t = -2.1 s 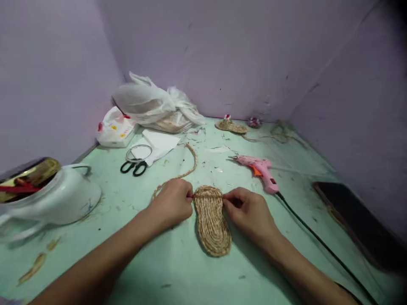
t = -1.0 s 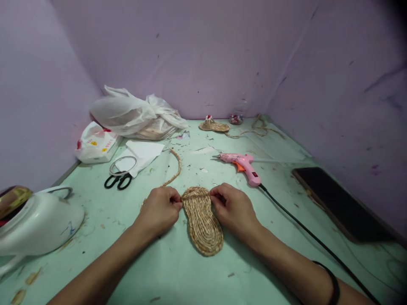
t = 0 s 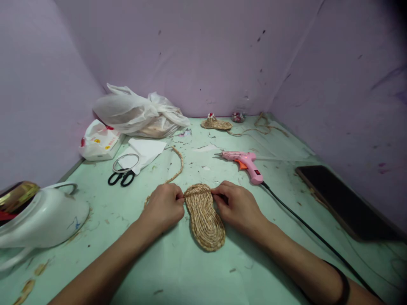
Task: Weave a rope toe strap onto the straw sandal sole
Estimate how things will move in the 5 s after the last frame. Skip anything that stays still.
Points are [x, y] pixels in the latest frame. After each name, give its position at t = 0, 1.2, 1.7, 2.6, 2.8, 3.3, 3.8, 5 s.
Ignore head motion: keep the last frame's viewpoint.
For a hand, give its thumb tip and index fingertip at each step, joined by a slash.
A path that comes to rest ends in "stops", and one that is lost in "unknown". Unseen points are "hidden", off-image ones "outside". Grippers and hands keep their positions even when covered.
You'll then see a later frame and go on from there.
woven straw sandal sole: [205, 218] [205, 218] [205, 218] [205, 218] [204, 218] [187, 223] [201, 228] [200, 213]
long braided rope: [173, 179] [175, 179] [174, 178] [174, 178] [173, 179] [167, 183] [169, 188] [173, 173]
right hand: [218, 197]/[209, 197] [218, 197]/[210, 196] [218, 198]/[210, 195] [218, 198]/[210, 195] [214, 197]/[212, 195] [205, 211]/[204, 194] [204, 210]/[204, 186] [212, 194]/[209, 189]

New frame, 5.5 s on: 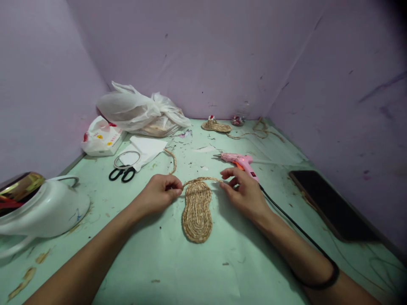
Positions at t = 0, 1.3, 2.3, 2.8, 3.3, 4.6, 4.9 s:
long braided rope: [173, 172] [168, 174] [162, 178] [162, 178] [168, 174] stops
right hand: [222, 185]/[221, 179] [214, 191]/[210, 191] [214, 192]/[209, 193] [214, 194]/[210, 195] [215, 194]/[209, 195] [217, 196]/[211, 192] [219, 197]/[214, 192]

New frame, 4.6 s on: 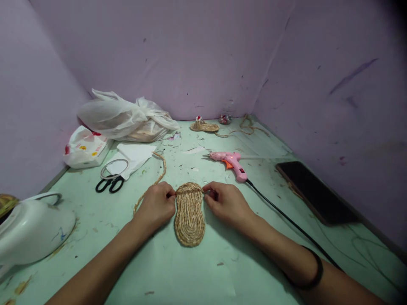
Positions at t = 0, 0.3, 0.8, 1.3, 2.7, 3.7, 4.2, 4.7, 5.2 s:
long braided rope: [158, 180] [159, 180] [159, 180] [159, 179] [159, 180] [159, 180] [159, 179] [154, 185] [150, 190]
right hand: [208, 197]/[202, 193] [211, 198]/[206, 192] [211, 194]/[206, 195] [208, 193]/[205, 194] [206, 197]/[200, 196] [207, 197]/[201, 196] [207, 198]/[201, 196] [193, 184]/[188, 176] [181, 196]/[179, 198]

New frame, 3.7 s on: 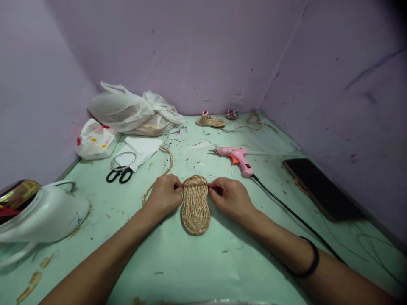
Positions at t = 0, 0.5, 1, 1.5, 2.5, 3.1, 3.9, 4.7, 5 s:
long braided rope: [167, 172] [166, 172] [164, 176] [161, 181] [170, 162] [168, 181] [178, 158] [175, 165] [178, 163]
black-handled scissors: [121, 173] [121, 173] [121, 173] [121, 173] [121, 173] [127, 171] [140, 162] [137, 160] [127, 160]
white tissue paper: [142, 150] [142, 150] [142, 150] [142, 150] [142, 150] [142, 150] [124, 144] [134, 139] [134, 139]
left hand: [179, 189]/[182, 192] [179, 188]/[181, 192] [177, 191]/[182, 193] [178, 192]/[182, 195] [168, 177]/[174, 180] [118, 180]/[122, 177] [121, 167]/[124, 171] [137, 166]/[137, 166] [129, 161]/[129, 164]
right hand: [213, 190]/[207, 189] [213, 190]/[206, 189] [201, 176]/[195, 168] [187, 188]/[185, 190] [192, 183]/[190, 185] [209, 165]/[210, 167] [219, 153]/[220, 157] [217, 156]/[216, 161] [217, 156]/[216, 161]

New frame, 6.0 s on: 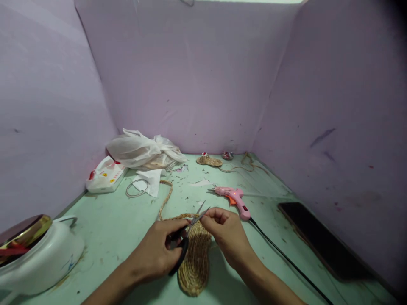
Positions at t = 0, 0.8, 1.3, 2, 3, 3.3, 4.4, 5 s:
short braided rope piece: hidden hidden hidden [220, 233] [215, 235] [209, 229] [204, 237] [200, 226]
black-handled scissors: [186, 230] [188, 237] [188, 238] [140, 199] [126, 223] stops
thin white tape roll: [137, 188] [137, 188] [137, 188] [137, 188] [128, 166] [184, 202] [193, 212] [152, 198]
white tissue paper: [149, 181] [149, 181] [149, 181] [149, 181] [144, 177] [141, 179] stops
left hand: [184, 246]/[193, 240] [181, 260]/[187, 258] [178, 259]/[184, 258] [134, 213]/[134, 213] [132, 178]/[137, 179] [179, 215]/[182, 220] [187, 218]/[187, 228] [187, 220]/[196, 220]
right hand: [202, 218]/[204, 223] [203, 231]/[199, 233] [203, 232]/[198, 234] [208, 208]/[209, 212] [205, 211]/[204, 216] [207, 214]/[203, 215] [206, 222]/[206, 226] [199, 226]/[200, 230]

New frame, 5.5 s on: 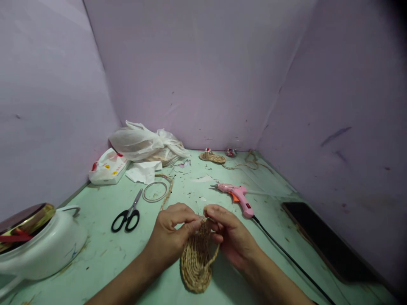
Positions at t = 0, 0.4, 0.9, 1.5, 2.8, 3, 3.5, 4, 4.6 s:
short braided rope piece: [214, 252] [201, 222] [199, 224] [206, 225] [199, 226] [203, 224] [199, 223] [202, 224] [201, 232]
left hand: [200, 220]/[203, 232] [199, 221]/[199, 235] [200, 219]/[199, 232] [200, 219]/[197, 206] [196, 223]/[196, 238] [193, 208]/[191, 229] [203, 222]/[200, 228] [202, 223]/[202, 235] [195, 227]/[199, 235]
right hand: [208, 210]/[210, 214] [200, 219]/[197, 222] [203, 227]/[193, 225] [210, 220]/[204, 224] [201, 224]/[200, 229] [208, 221]/[203, 225] [204, 220]/[198, 221] [205, 219]/[200, 225] [200, 227]/[204, 239]

